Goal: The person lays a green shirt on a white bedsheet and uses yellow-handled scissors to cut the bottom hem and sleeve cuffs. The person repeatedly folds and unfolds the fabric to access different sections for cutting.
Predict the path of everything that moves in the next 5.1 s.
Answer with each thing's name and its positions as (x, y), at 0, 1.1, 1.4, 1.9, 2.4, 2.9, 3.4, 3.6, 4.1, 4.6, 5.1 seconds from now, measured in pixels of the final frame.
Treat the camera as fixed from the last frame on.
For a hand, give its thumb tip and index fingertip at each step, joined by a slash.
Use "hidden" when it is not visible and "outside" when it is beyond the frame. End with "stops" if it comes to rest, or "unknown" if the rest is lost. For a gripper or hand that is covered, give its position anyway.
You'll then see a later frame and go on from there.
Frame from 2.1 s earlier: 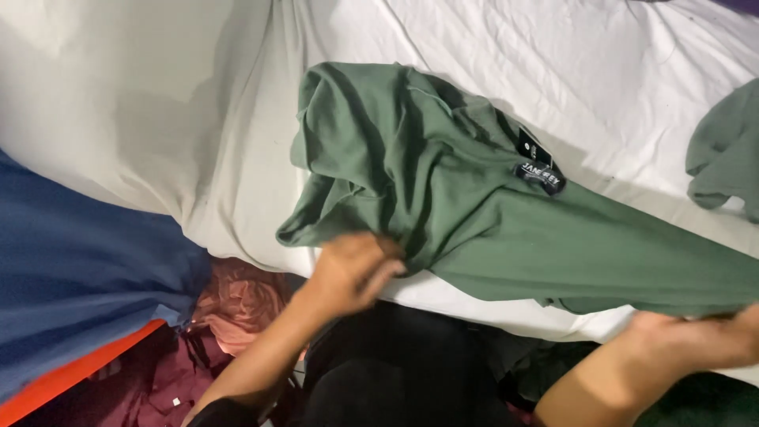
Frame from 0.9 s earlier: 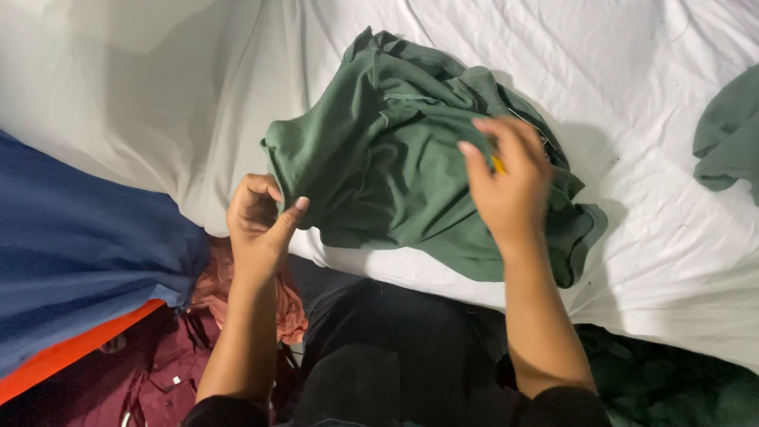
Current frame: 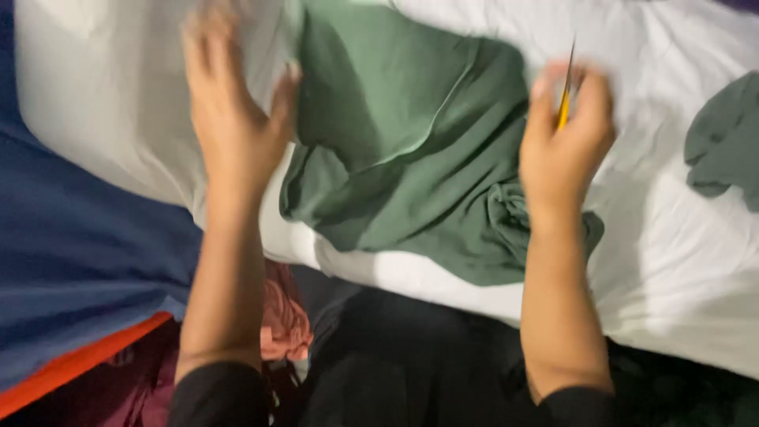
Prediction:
green polo shirt: (415, 142) (436, 165) (437, 164) (405, 170) (423, 173) (432, 179) (524, 14) (466, 69) (465, 87) (446, 119) (436, 130)
yellow-handled thread scissors: (566, 97) (435, 204) (431, 225) (572, 208) (569, 217) (570, 210) (569, 190) (569, 182) (572, 225) (496, 237) (530, 231)
left hand: (292, 64)/(231, 25) (356, 179)/(342, 176) (317, 168)/(311, 159) (226, 201)/(197, 182) (380, 154)/(370, 91) (374, 195)/(375, 144) (378, 6)/outside (317, 108)/(327, 87) (307, 131)/(317, 133) (372, 184)/(367, 162) (376, 189)/(369, 189)
right hand: (544, 80)/(551, 73) (414, 204)/(415, 192) (415, 226)/(410, 214) (557, 197)/(578, 183) (534, 225)/(566, 206) (531, 222)/(560, 204) unknown

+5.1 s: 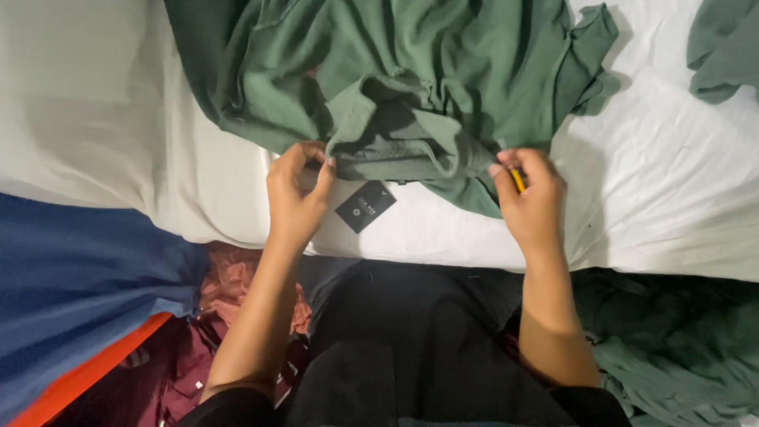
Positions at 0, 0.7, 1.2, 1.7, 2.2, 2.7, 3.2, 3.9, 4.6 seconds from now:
green polo shirt: (391, 77) (385, 85) (381, 91) stops
yellow-handled thread scissors: (515, 177) (472, 181) (438, 160) (423, 98) (447, 101) (392, 156) (381, 146) (385, 146) (387, 141)
left hand: (335, 159)/(328, 160) (341, 208)/(337, 197) (339, 177)/(341, 167) (359, 167)/(347, 124) (377, 106)/(378, 105) (351, 105)/(352, 112) (352, 110)/(353, 118) stops
right hand: (493, 170)/(503, 160) (440, 180)/(468, 153) (416, 155)/(419, 154) (402, 91)/(405, 99) (427, 102)/(415, 98) (400, 141)/(375, 159) (385, 133)/(370, 153) (391, 131)/(372, 152) (391, 131)/(374, 146)

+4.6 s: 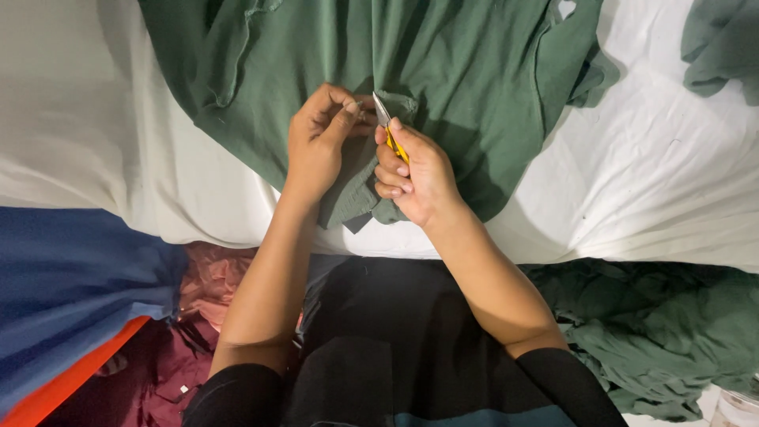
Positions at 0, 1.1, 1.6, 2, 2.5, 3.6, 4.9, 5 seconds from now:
green polo shirt: (379, 77) (383, 72) (383, 72) (383, 72) (383, 72) (383, 70) (363, 60) (363, 60)
yellow-handled thread scissors: (390, 132) (435, 120) (448, 125) (429, 112) (368, 130) (255, 157) (344, 142) (384, 118)
left hand: (356, 102)/(359, 111) (332, 99)/(321, 84) (289, 264)/(274, 282) (299, 159)/(289, 138) (219, 146)/(195, 131) (199, 133)/(206, 136) (258, 217)/(251, 206) (253, 173)/(239, 150)
right hand: (395, 121)/(377, 136) (439, 110)/(421, 113) (457, 112)/(427, 111) (411, 113)/(428, 92) (343, 111)/(341, 115) (250, 136)/(241, 167) (344, 122)/(315, 128) (377, 122)/(358, 118)

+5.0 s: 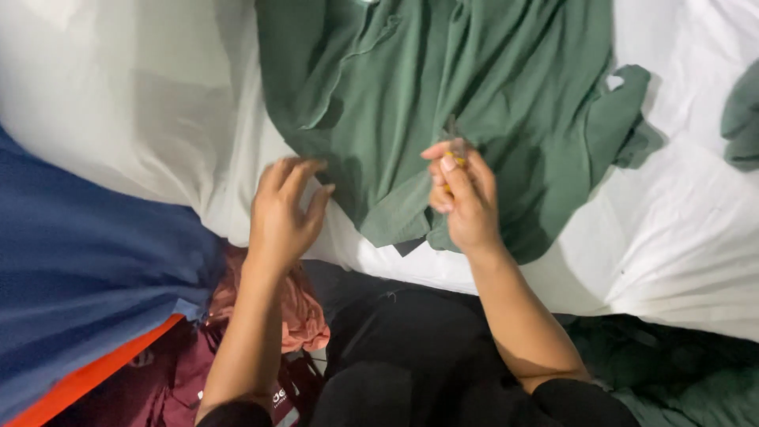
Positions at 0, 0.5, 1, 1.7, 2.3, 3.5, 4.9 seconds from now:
green polo shirt: (445, 104) (460, 103) (453, 112) (445, 104) (446, 107) (461, 108) (450, 117)
yellow-handled thread scissors: (453, 154) (505, 172) (472, 182) (344, 107) (346, 104) (352, 111) (644, 222)
left hand: (330, 189)/(324, 167) (345, 42)/(350, 40) (296, 76)/(301, 79) (297, 86)/(303, 89) (303, 88)/(309, 89) (294, 99)/(301, 102) (303, 172)/(311, 156)
right hand: (448, 157)/(429, 152) (486, 173)/(480, 176) (475, 167)/(447, 166) (347, 90)/(329, 112) (346, 89)/(332, 108) (355, 93)/(340, 113) (622, 211)/(635, 209)

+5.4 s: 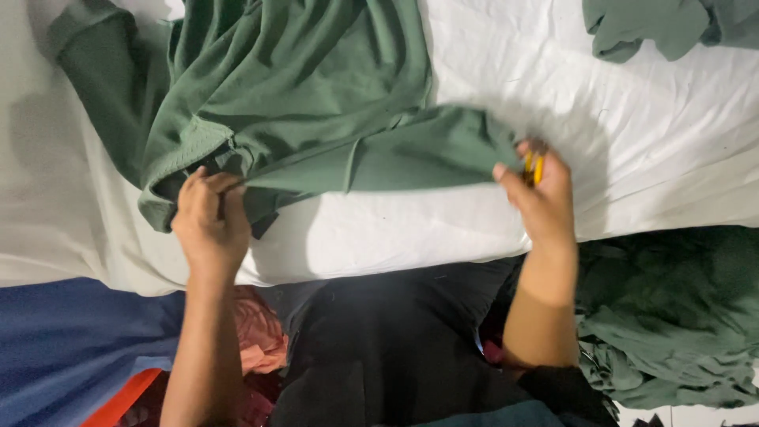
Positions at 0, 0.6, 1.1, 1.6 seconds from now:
green polo shirt: (291, 101) (283, 108) (241, 99) (249, 119)
yellow-handled thread scissors: (534, 165) (505, 124) (478, 159) (425, 228)
left hand: (241, 184)/(238, 184) (201, 185)/(210, 162) (262, 199)/(273, 163) (286, 192)/(283, 194)
right hand: (498, 166)/(515, 150) (477, 128)/(492, 117) (444, 163)/(456, 153) (395, 231)/(392, 221)

